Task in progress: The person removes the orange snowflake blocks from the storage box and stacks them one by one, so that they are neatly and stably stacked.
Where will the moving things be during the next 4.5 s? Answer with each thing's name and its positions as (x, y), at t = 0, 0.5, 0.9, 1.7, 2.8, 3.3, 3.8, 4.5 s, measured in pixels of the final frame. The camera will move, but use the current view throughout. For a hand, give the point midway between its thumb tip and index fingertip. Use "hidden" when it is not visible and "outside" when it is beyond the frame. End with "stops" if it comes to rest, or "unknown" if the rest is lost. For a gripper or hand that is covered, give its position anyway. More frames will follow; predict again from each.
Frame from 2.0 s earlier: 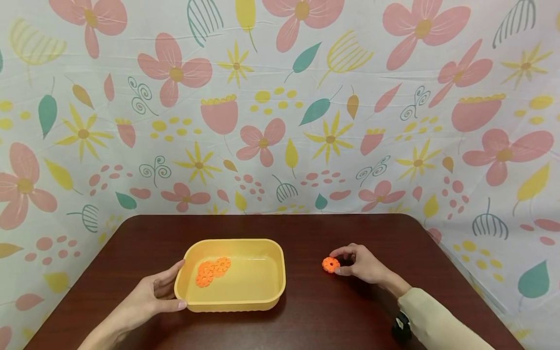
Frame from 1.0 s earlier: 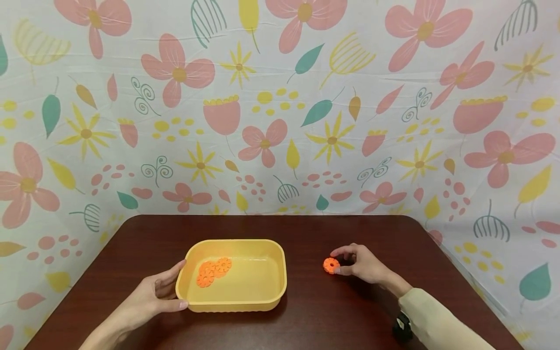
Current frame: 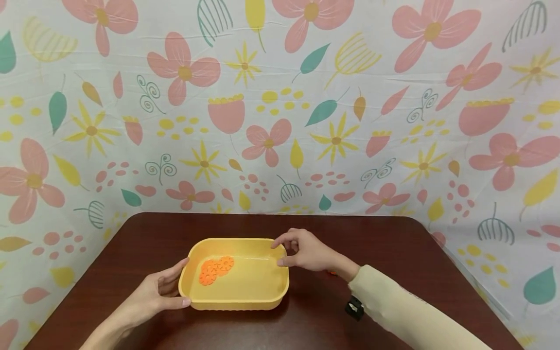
orange snowflake block: (227, 262) (227, 262) (227, 262) (226, 264) (232, 273) (233, 275) (233, 275) (247, 267)
right hand: (283, 257) (251, 266) (242, 267) (234, 270) (244, 276) (242, 278) (243, 277) (255, 268)

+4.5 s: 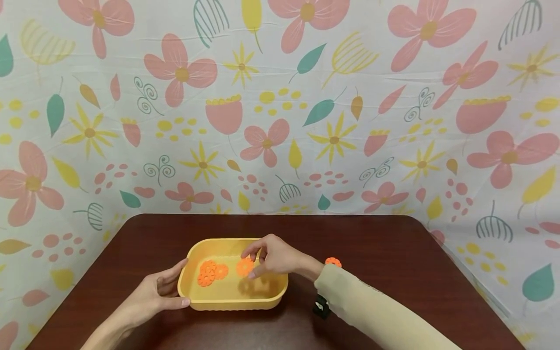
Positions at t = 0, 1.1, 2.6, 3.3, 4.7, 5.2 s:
orange snowflake block: (246, 267) (291, 256) (333, 260) stops
right hand: (254, 269) (300, 258) (343, 260) (344, 263) (340, 259) (321, 259)

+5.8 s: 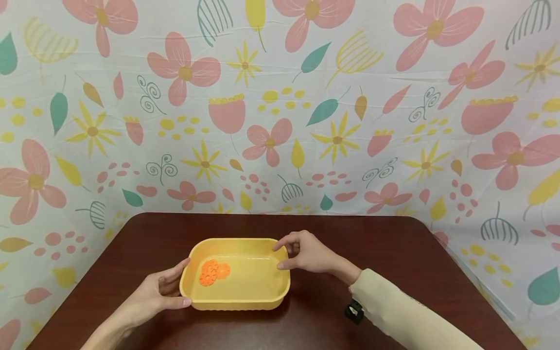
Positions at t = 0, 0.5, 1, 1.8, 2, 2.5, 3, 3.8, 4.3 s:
orange snowflake block: (223, 270) (223, 270) (223, 270) (223, 271) (223, 271) (220, 277) (221, 279) (231, 278) (231, 277)
right hand: (284, 259) (252, 270) (239, 273) (232, 275) (231, 274) (232, 277) (232, 279) (245, 279) (243, 277)

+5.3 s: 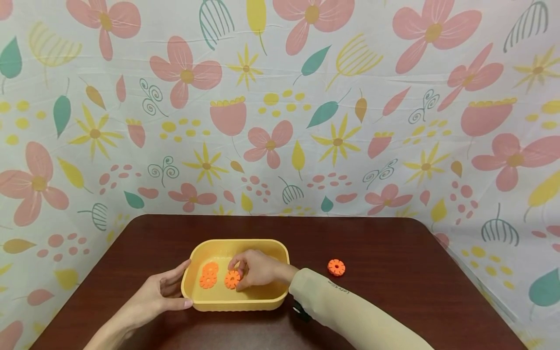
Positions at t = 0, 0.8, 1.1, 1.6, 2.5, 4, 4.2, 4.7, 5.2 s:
orange snowflake block: (233, 279) (235, 277) (239, 275) (255, 268) (306, 256) (337, 264) stops
right hand: (243, 282) (244, 279) (249, 277) (264, 271) (316, 257) (348, 265) stops

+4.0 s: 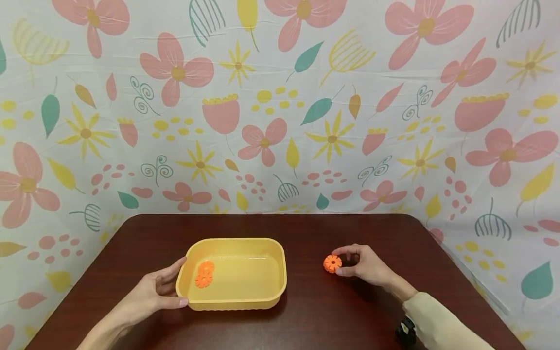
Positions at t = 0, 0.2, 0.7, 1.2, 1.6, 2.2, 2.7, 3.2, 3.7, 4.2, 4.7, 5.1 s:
right hand: (343, 262) (343, 263) (343, 263) (342, 263) (342, 260) (324, 258) (295, 257) (256, 265) (232, 276) (221, 281) (213, 281) (214, 284)

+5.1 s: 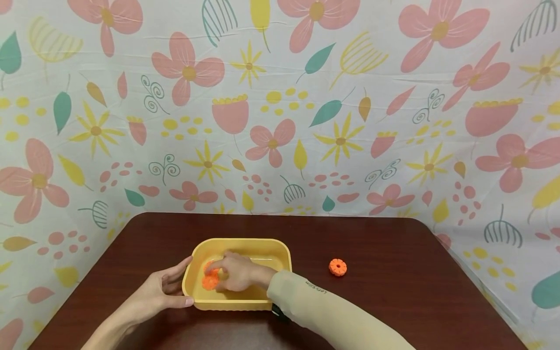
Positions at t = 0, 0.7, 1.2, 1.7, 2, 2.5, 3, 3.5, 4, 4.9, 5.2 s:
orange snowflake block: (211, 282) (231, 281) (232, 282) (233, 281) (233, 282) (234, 283) (236, 277) (244, 272) (257, 263) (304, 254) (317, 255)
right hand: (219, 284) (243, 282) (245, 283) (244, 282) (244, 284) (244, 284) (246, 279) (253, 274) (267, 264) (314, 256) (326, 256)

